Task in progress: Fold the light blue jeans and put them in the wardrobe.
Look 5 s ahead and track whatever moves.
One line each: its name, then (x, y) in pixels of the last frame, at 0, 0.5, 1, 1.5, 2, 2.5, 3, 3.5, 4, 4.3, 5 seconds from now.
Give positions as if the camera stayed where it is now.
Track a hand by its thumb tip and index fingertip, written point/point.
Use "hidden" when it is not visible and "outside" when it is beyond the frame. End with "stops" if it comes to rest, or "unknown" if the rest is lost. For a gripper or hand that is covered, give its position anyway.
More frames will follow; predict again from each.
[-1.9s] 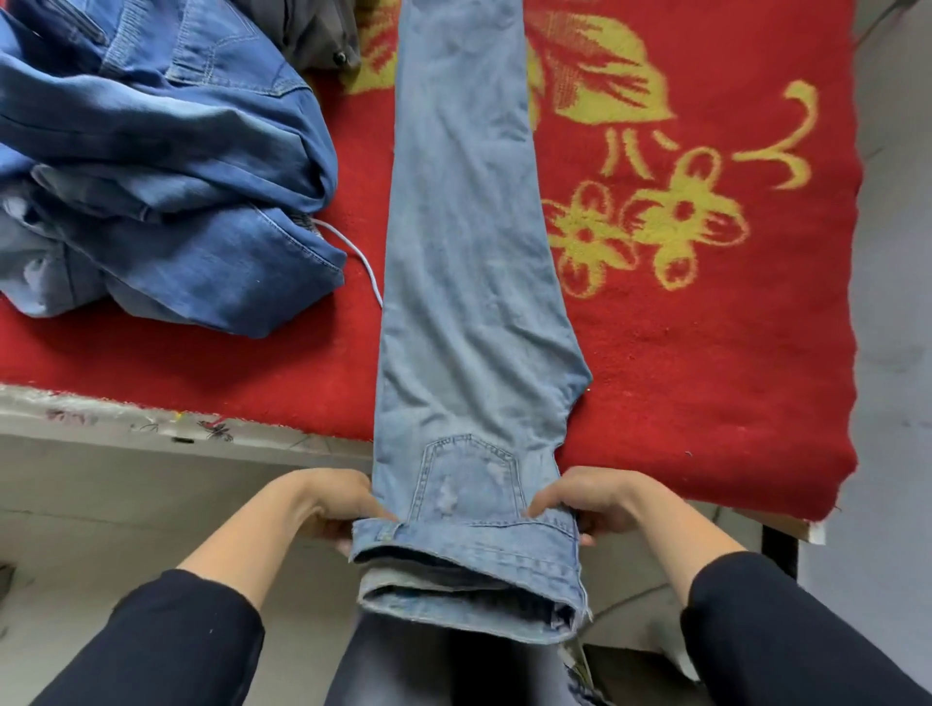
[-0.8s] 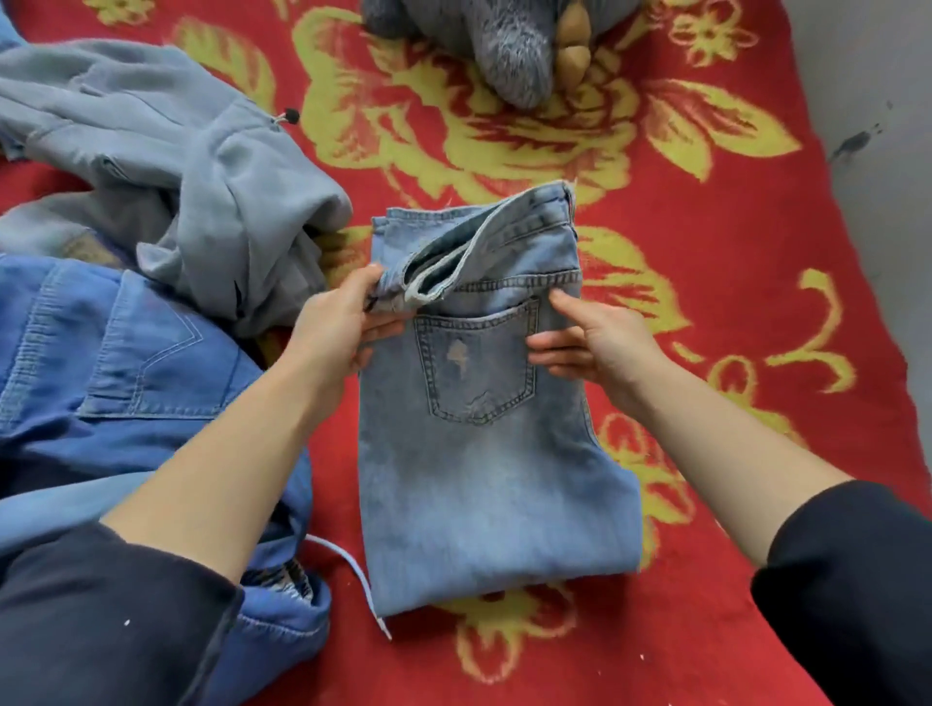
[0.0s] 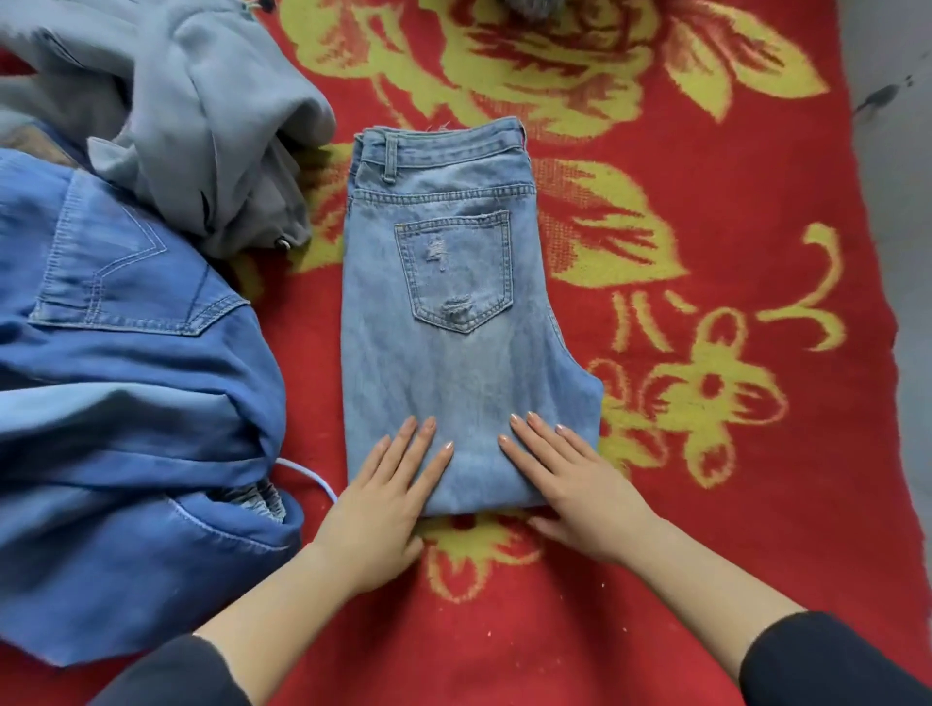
light blue jeans: (459, 335) (471, 378) (531, 635) (496, 521) (485, 517) (492, 601) outside hidden hidden hidden outside
left hand: (416, 521)/(438, 446) (408, 508)/(420, 507) (420, 702)/(446, 703) (400, 433)/(413, 419) (456, 427)/(448, 378) (450, 521)/(434, 497) outside unknown
right hand: (541, 542)/(510, 442) (559, 467)/(581, 491) (621, 670)/(627, 646) (553, 408)/(571, 418) (512, 435)/(499, 377) (543, 489)/(542, 483) outside unknown

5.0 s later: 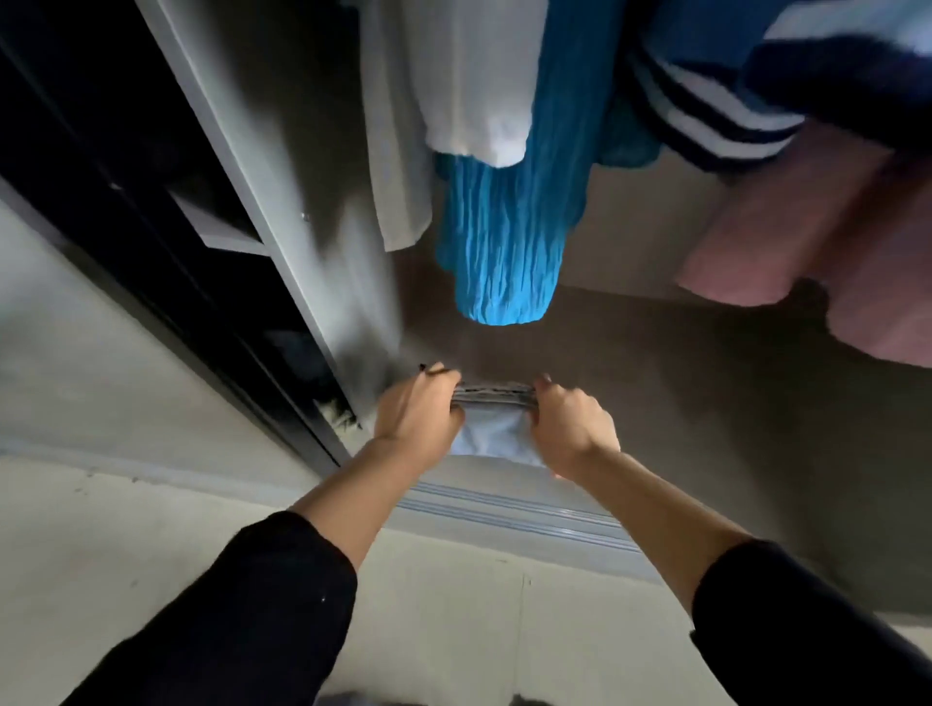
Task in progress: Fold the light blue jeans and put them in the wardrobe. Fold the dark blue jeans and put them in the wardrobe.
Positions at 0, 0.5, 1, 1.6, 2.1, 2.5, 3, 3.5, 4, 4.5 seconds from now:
light blue jeans: (492, 425) (489, 389) (479, 338) (480, 317) hidden hidden hidden hidden hidden hidden
left hand: (451, 403)/(456, 393) (454, 426)/(466, 412) (439, 386)/(447, 358) (453, 363)/(450, 336) (538, 425)/(541, 409) unknown
right hand: (546, 408)/(535, 390) (522, 428)/(513, 412) (491, 398)/(500, 358) (485, 386)/(506, 355) (605, 487)/(641, 414) unknown

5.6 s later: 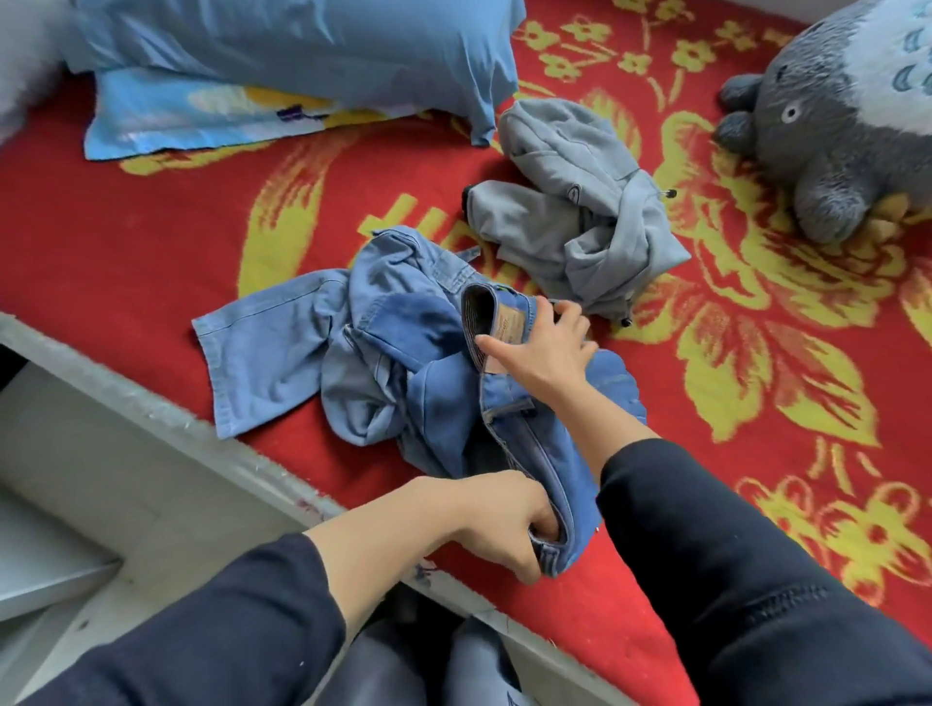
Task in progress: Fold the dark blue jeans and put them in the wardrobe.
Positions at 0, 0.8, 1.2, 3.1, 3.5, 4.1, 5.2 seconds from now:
dark blue jeans: (517, 422) (601, 439) outside hidden outside (759, 520) (767, 519)
left hand: (532, 566)/(517, 547) (489, 397)/(499, 386) outside unknown
right hand: (481, 335)/(538, 302) outside unknown

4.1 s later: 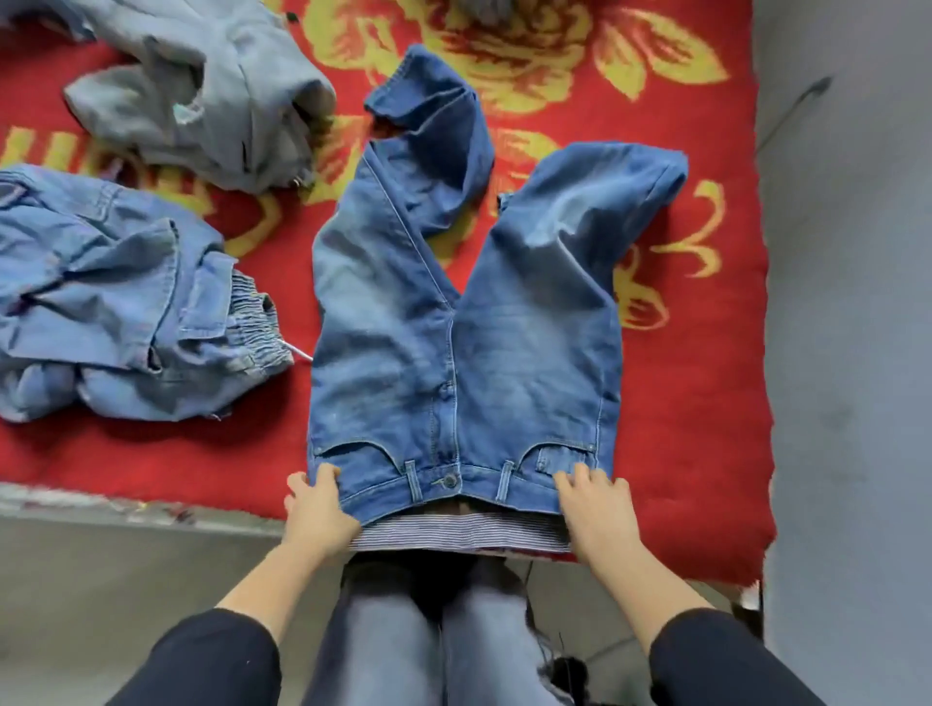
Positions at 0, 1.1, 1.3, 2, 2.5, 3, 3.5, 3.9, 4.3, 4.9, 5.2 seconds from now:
dark blue jeans: (466, 328) (484, 325) (511, 319) (505, 326) (509, 298) (489, 312) (480, 327) (478, 330) (459, 298) (471, 317) (483, 336)
left hand: (345, 525)/(337, 481) (507, 391)/(507, 344) (537, 305)/(497, 248) (600, 235)/(580, 261) (590, 250)/(581, 262) (502, 215)/(476, 181) (401, 219)/(371, 190) (374, 216)/(370, 210) (393, 190)/(382, 157) (430, 202)/(426, 176) (359, 238)/(343, 236)
right hand: (584, 528)/(570, 493) (604, 299)/(625, 297) (628, 198)/(642, 208) (612, 214)/(600, 250) (608, 142)/(607, 156) (592, 167)/(625, 157) (472, 120)/(477, 102) (459, 116)/(469, 103) outside (423, 112)/(428, 110) (459, 178)/(468, 180)

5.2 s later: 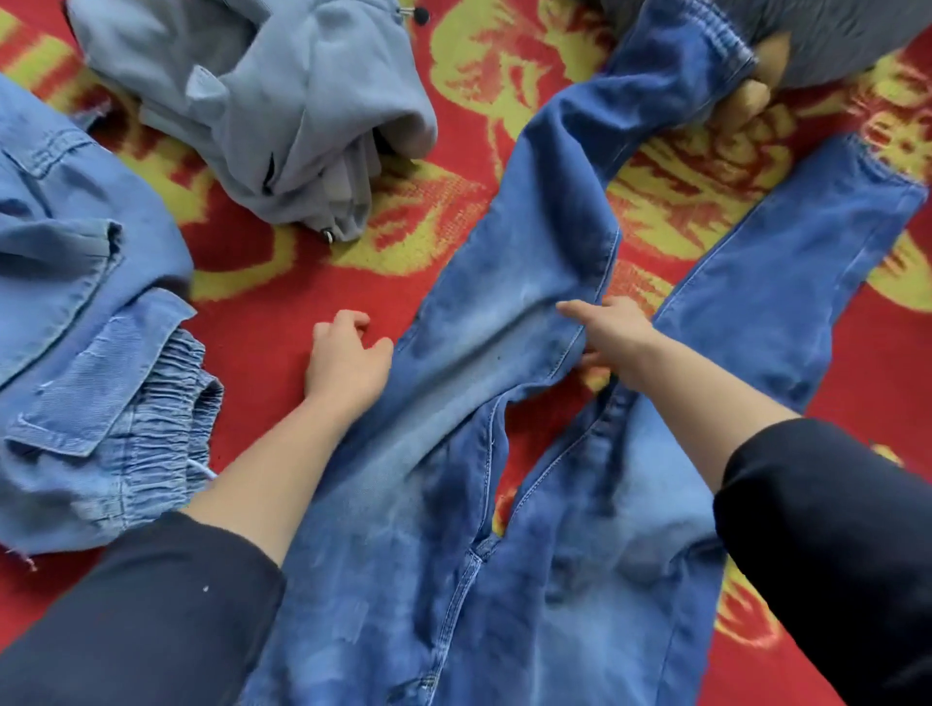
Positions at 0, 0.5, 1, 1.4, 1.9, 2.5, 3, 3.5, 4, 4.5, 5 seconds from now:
dark blue jeans: (502, 546) (490, 548) (489, 542) (489, 545) (489, 545) (502, 540) (475, 416) (442, 481) (422, 467) (422, 432) (460, 406)
left hand: (386, 338)/(366, 320) (416, 358)/(401, 363) (360, 308)/(360, 270) (447, 550)/(441, 475) outside outside outside outside outside (253, 536)/(235, 541) (445, 410)/(439, 361)
right hand: (557, 310)/(570, 319) (528, 310)/(562, 307) (472, 341)/(526, 291) (571, 453)/(563, 409) outside (621, 689)/(647, 684) (395, 636)/(413, 578) outside (307, 440)/(315, 459) (427, 403)/(426, 417) (669, 311)/(666, 335)

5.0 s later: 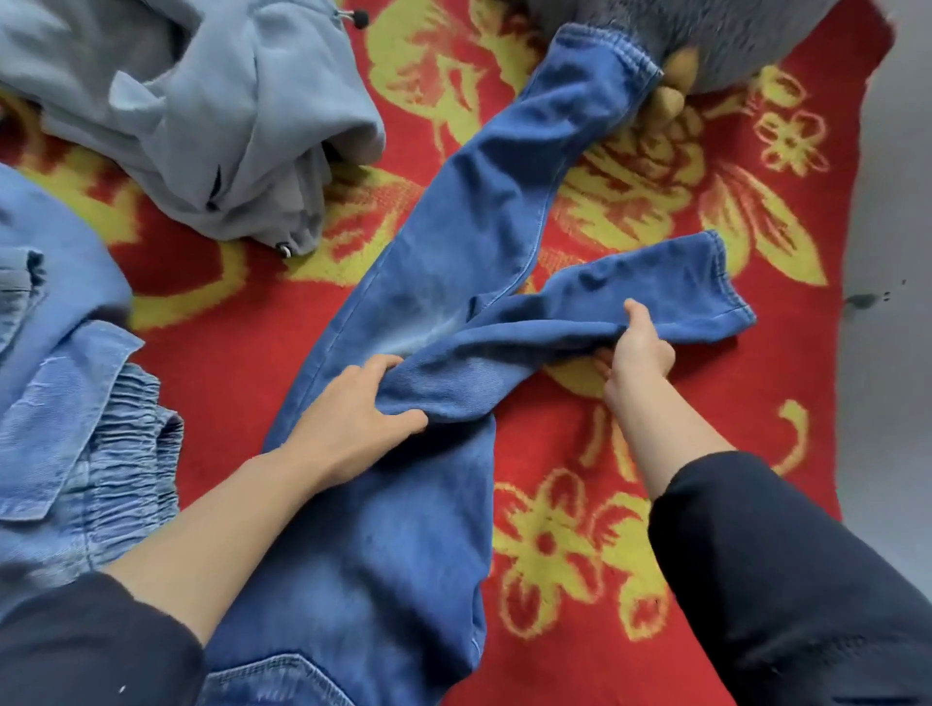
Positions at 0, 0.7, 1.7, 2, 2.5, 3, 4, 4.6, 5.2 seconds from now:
dark blue jeans: (430, 408) (428, 389) (411, 430) (406, 441) (399, 624) (415, 594) (453, 379) (469, 345) (418, 570)
left hand: (429, 416)/(414, 368) (382, 294)/(379, 307) (242, 626)/(215, 658) outside outside outside (442, 238)/(455, 226) (322, 548)/(380, 481) outside
right hand: (620, 301)/(617, 323) (496, 206)/(514, 173) (399, 678)/(418, 671) outside outside outside (565, 328)/(561, 313) (478, 631)/(486, 522) outside

